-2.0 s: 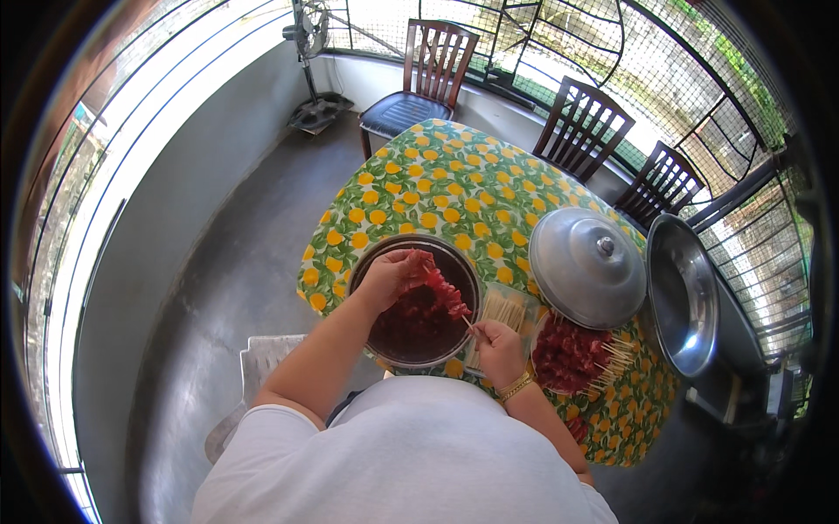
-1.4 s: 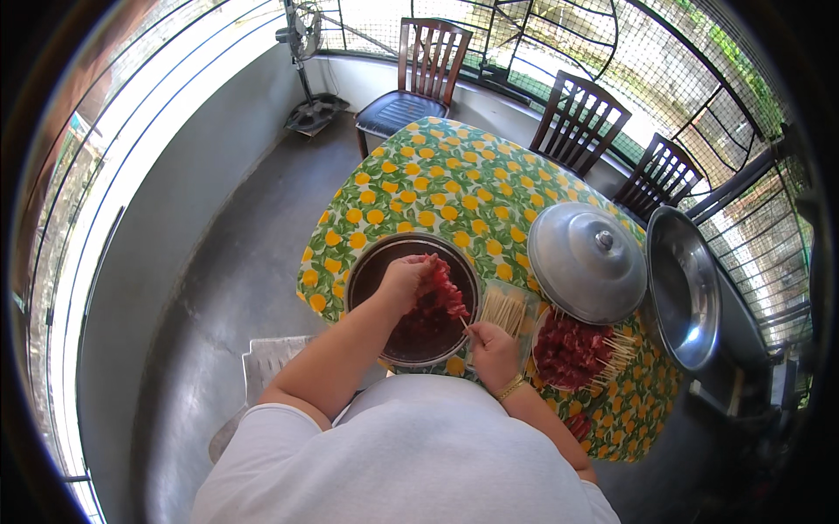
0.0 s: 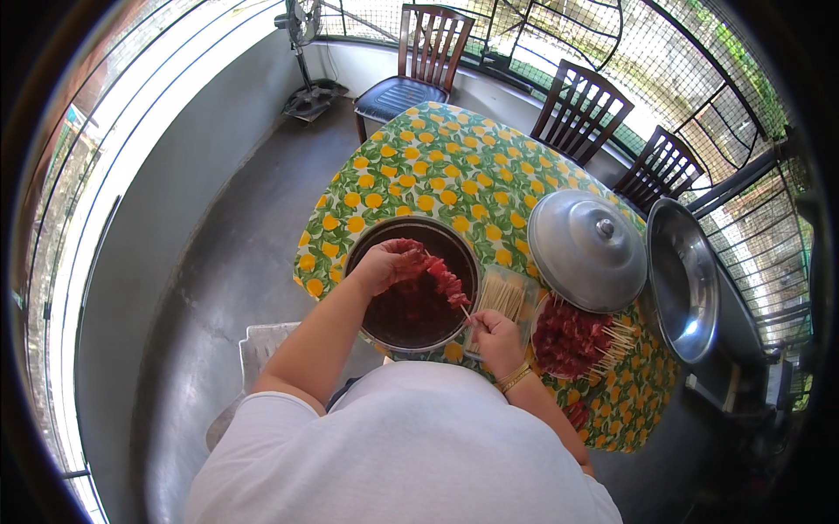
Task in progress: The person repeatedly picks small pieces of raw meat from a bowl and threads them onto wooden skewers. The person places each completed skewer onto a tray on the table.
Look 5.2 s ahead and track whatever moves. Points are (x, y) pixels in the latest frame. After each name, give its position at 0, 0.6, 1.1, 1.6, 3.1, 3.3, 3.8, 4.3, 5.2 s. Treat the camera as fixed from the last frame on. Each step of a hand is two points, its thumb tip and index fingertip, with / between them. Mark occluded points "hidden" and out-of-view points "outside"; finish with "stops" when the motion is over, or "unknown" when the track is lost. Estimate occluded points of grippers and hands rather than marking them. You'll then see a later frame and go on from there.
wooden skewer full of raw meat: (446, 282) (445, 280) (446, 276) (449, 274) (450, 268) (448, 268) (433, 270) (436, 270) (539, 299)
left hand: (415, 251)/(419, 246) (420, 233)/(422, 232) (420, 226)/(422, 226) (427, 225)/(427, 227) (431, 222)/(432, 224) (431, 224)/(432, 228) (417, 222)/(421, 231) (414, 226)/(420, 232) (411, 283)/(402, 287)
right hand: (474, 320)/(468, 323) (472, 320)/(469, 321) (474, 319)/(472, 320) (476, 318)/(475, 318) (474, 312)/(468, 313) (473, 313)/(468, 313) (462, 311)/(458, 310) (466, 308)/(463, 309) (571, 323)/(570, 320)

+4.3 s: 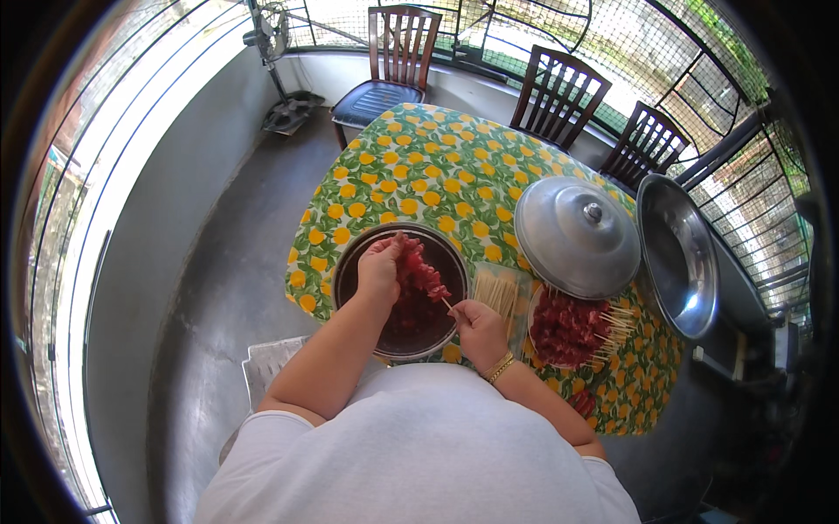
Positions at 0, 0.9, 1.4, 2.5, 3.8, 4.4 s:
wooden skewer full of raw meat: (423, 275) (531, 293) (568, 323) (564, 329) (564, 338) (564, 338)
left hand: (397, 233)/(404, 237) (402, 290)/(393, 294) (398, 281)/(395, 265) (391, 288)/(389, 273) (377, 287)/(379, 277) (393, 267)/(395, 271)
right hand: (458, 310)/(455, 311) (567, 314)/(565, 310) (588, 347)/(586, 347) (587, 354)/(585, 354) (574, 349)/(581, 345) (498, 316)/(500, 314)

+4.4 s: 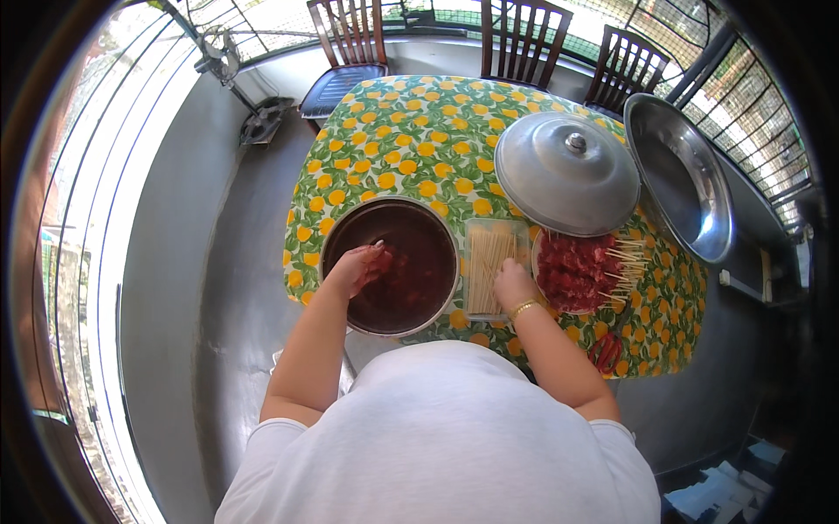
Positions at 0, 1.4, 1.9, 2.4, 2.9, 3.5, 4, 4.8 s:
piece of raw red meat: (379, 263) (382, 223) (391, 224) (396, 220) (399, 220) (411, 229) stops
left hand: (381, 245)/(385, 249) (391, 217)/(382, 217) (399, 221)/(392, 218) (381, 207)/(395, 209) (392, 208)/(405, 214) (396, 212)/(412, 217) (394, 211)/(412, 213) (397, 209)/(412, 210)
right hand: (501, 272)/(504, 269) (439, 286)/(441, 284) (440, 284)/(441, 281) (442, 281)/(442, 278) stops

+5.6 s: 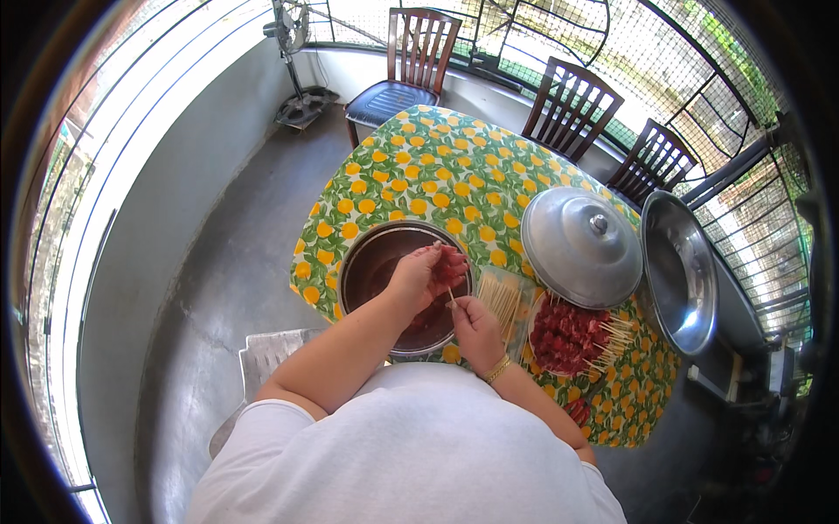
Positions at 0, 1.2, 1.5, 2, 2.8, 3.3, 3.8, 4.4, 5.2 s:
piece of raw red meat: (448, 267) (444, 276) (450, 280) (438, 292) (438, 290) (437, 286) (441, 285) (444, 283) (443, 274)
piece of raw red meat: hidden hidden (407, 278) (400, 258) (405, 256) (408, 251) (420, 253) (416, 257) (419, 246)
left hand: (436, 242)/(449, 250) (416, 325)/(425, 319) (409, 294)/(417, 279) (401, 260)/(402, 248) (403, 244)/(413, 243) (406, 234)/(412, 240) (416, 238)/(424, 242) (412, 237)/(426, 237) (413, 227)/(417, 227)
right hand: (453, 307)/(452, 305) (463, 317)/(461, 319) (467, 322)/(466, 325) (460, 332)/(462, 335) (464, 330)/(466, 330) (465, 330)/(468, 329) (470, 327)/(471, 325) (473, 321)/(471, 325) (468, 319)/(469, 322)

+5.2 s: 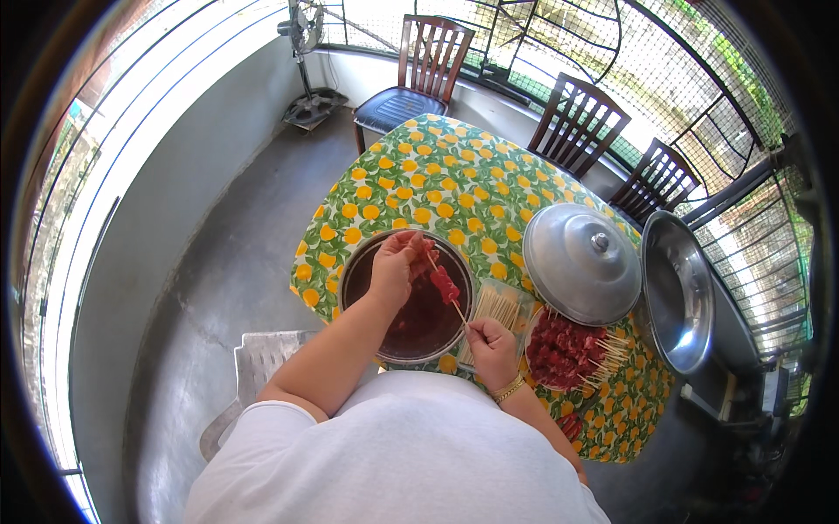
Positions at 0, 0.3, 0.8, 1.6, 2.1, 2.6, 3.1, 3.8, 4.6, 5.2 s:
wooden skewer: (446, 287) (447, 287) (452, 285) (448, 281) (426, 282) (452, 286) (454, 282) (444, 287) (451, 286) (451, 284)
piece of raw red meat: (422, 255) (428, 254) (444, 264) (440, 265) (429, 272) (444, 274) (446, 270) (423, 259) (425, 254) (428, 249)
left hand: (417, 236)/(421, 236) (420, 238)/(427, 239) (445, 251)/(448, 253) (420, 241)/(435, 255) (414, 248)/(426, 266) (428, 254)/(436, 259) (434, 268)/(440, 266) (419, 243)/(426, 250) (420, 231)/(429, 234) (421, 226)/(431, 228)
right hand: (467, 330)/(467, 333) (467, 328)/(470, 328) (462, 320)/(462, 321) (461, 318)/(459, 320) (437, 318)/(434, 323) (465, 320)/(459, 326) (468, 317)/(460, 322) (463, 324)/(459, 328) (470, 323)/(470, 323) (470, 322)/(468, 323)

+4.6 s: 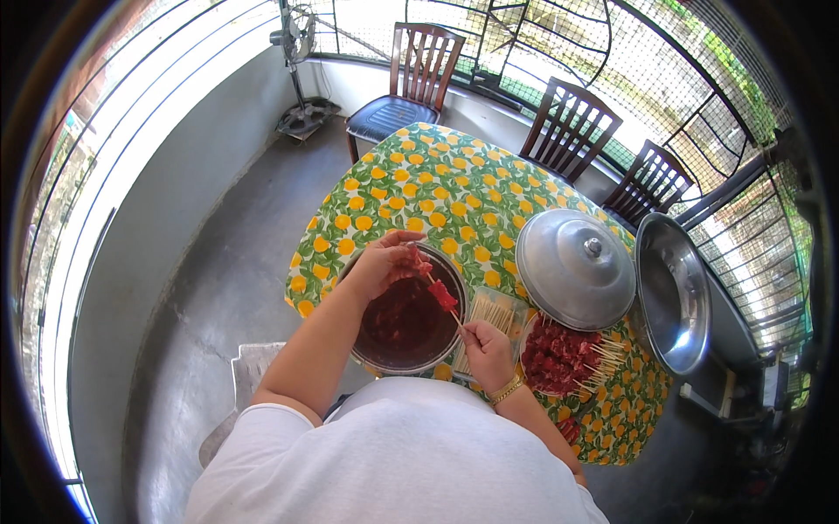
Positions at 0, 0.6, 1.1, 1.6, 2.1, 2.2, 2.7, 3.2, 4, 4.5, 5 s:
wooden skewer: (443, 296) (443, 294) (444, 293) (445, 293) (444, 292) (444, 292) (443, 290) (446, 295) (445, 293) (433, 310) (440, 310)
piece of raw red meat: (443, 296) (443, 294) (444, 293) (445, 293) (444, 292) (444, 292) (443, 290) (446, 287) (450, 302) (438, 317) (444, 316)
piece of raw red meat: (417, 265) (420, 260) (422, 258) (422, 256) (421, 255) (421, 255) (429, 256) (441, 274) (441, 284) (428, 302) (435, 301)
piece of raw red meat: hidden hidden hidden hidden hidden hidden hidden hidden (399, 330) (396, 301) (390, 295)
left hand: (412, 242)/(421, 244) (412, 237)/(422, 238) (413, 237)/(424, 236) (407, 232)/(421, 232) (410, 230)/(419, 235) (410, 229)/(419, 235) (420, 240)/(433, 246) (432, 247)/(446, 254) (405, 336)/(411, 331) (400, 291)/(402, 286) (395, 296)/(399, 288)
right hand: (464, 332)/(463, 332) (463, 331)/(462, 332) (463, 331)/(459, 333) (464, 330)/(460, 333) (464, 331)/(463, 331) (464, 330)/(463, 331) (459, 327)/(454, 329) (453, 321)/(446, 323) (464, 331)/(458, 337) (454, 344)/(450, 350) (459, 344)/(454, 350)

